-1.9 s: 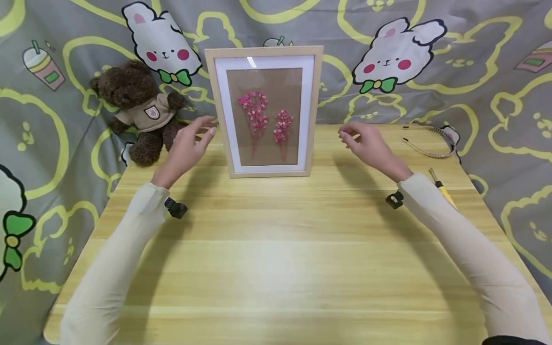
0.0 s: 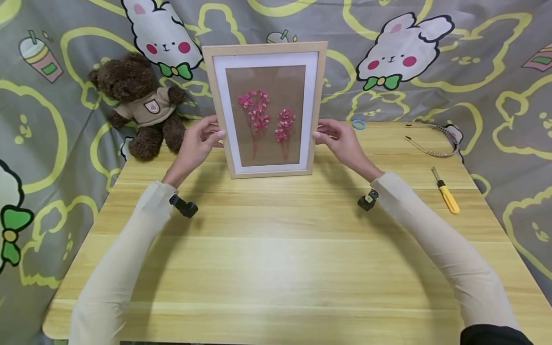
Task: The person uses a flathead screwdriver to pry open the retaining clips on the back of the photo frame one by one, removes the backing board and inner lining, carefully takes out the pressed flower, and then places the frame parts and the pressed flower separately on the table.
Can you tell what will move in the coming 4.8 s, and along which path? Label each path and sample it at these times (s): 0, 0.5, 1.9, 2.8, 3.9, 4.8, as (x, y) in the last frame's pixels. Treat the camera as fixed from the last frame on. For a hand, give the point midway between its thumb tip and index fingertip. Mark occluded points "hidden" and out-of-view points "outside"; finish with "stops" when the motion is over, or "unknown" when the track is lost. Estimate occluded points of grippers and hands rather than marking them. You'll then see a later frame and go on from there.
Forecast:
wooden photo frame: (267, 112) (275, 113) (279, 164) (276, 192) stops
left hand: (224, 124) (228, 125) (224, 158) (237, 179) (233, 178) (241, 174)
right hand: (314, 129) (322, 132) (328, 157) (316, 183) (311, 176) (312, 170)

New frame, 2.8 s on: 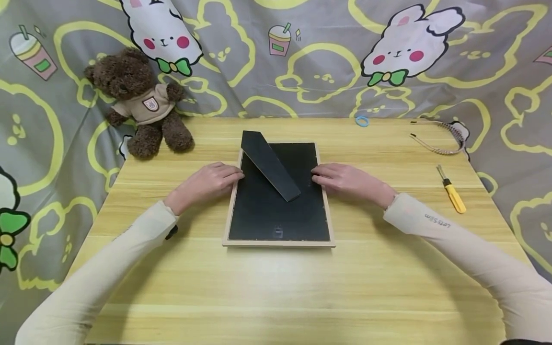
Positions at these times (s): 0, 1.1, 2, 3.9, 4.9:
yellow-handled flathead screwdriver: (450, 190) (450, 190) (450, 190) (431, 177) (278, 188)
right hand: (319, 183) (315, 175) (316, 170) (436, 180) (279, 192)

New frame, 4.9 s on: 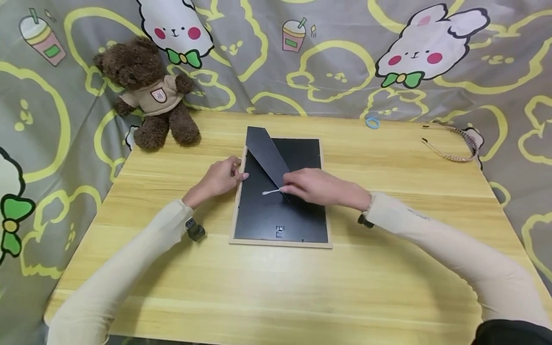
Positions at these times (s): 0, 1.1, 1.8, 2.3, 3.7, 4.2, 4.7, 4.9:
wooden photo frame: (282, 190) (281, 189) (279, 192) (280, 195) (279, 194) (279, 196) (279, 201) (281, 201)
yellow-handled flathead screwdriver: (286, 188) (258, 201) (252, 200) (250, 198) (244, 195) (254, 191) (279, 176) (283, 177)
left hand: (244, 168) (244, 165) (244, 166) (243, 166) (244, 167) (249, 165) (258, 156) (264, 155)
right hand: (286, 192) (249, 208) (243, 206) (245, 207) (234, 204) (252, 199) (277, 183) (281, 186)

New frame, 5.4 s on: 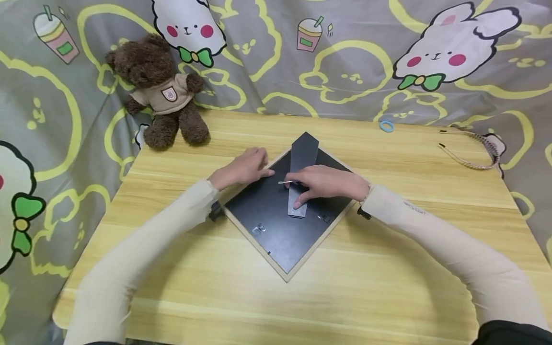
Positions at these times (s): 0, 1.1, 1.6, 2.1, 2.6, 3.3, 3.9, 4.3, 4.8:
wooden photo frame: (292, 203) (298, 201) (310, 197) (310, 197) (312, 194) (317, 201) (314, 202) (313, 201) (317, 196)
yellow-handled flathead screwdriver: (298, 182) (303, 180) (313, 177) (313, 177) (316, 173) (322, 182) (282, 191) (271, 198) (276, 187)
left hand: (269, 167) (260, 173) (261, 163) (260, 160) (255, 172) (264, 176) (256, 190) (254, 193) (259, 185)
right hand: (290, 198) (297, 197) (305, 193) (305, 192) (308, 189) (314, 196) (278, 197) (267, 204) (271, 192)

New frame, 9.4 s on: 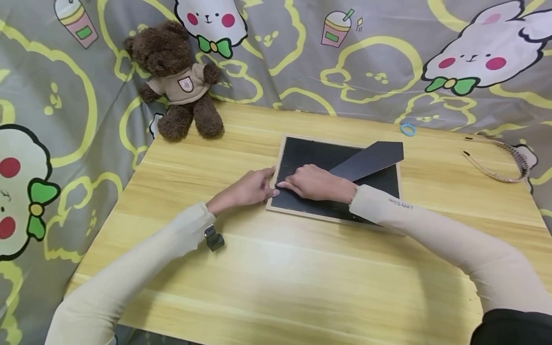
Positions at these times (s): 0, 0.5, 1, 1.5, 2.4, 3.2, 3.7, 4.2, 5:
yellow-handled flathead screwdriver: (293, 183) (294, 185) (293, 181) (294, 182) (285, 181) (293, 181) (293, 181) (286, 179) (377, 150)
right hand: (289, 190) (292, 192) (292, 189) (292, 189) (283, 188) (292, 187) (292, 186) (280, 185) (362, 158)

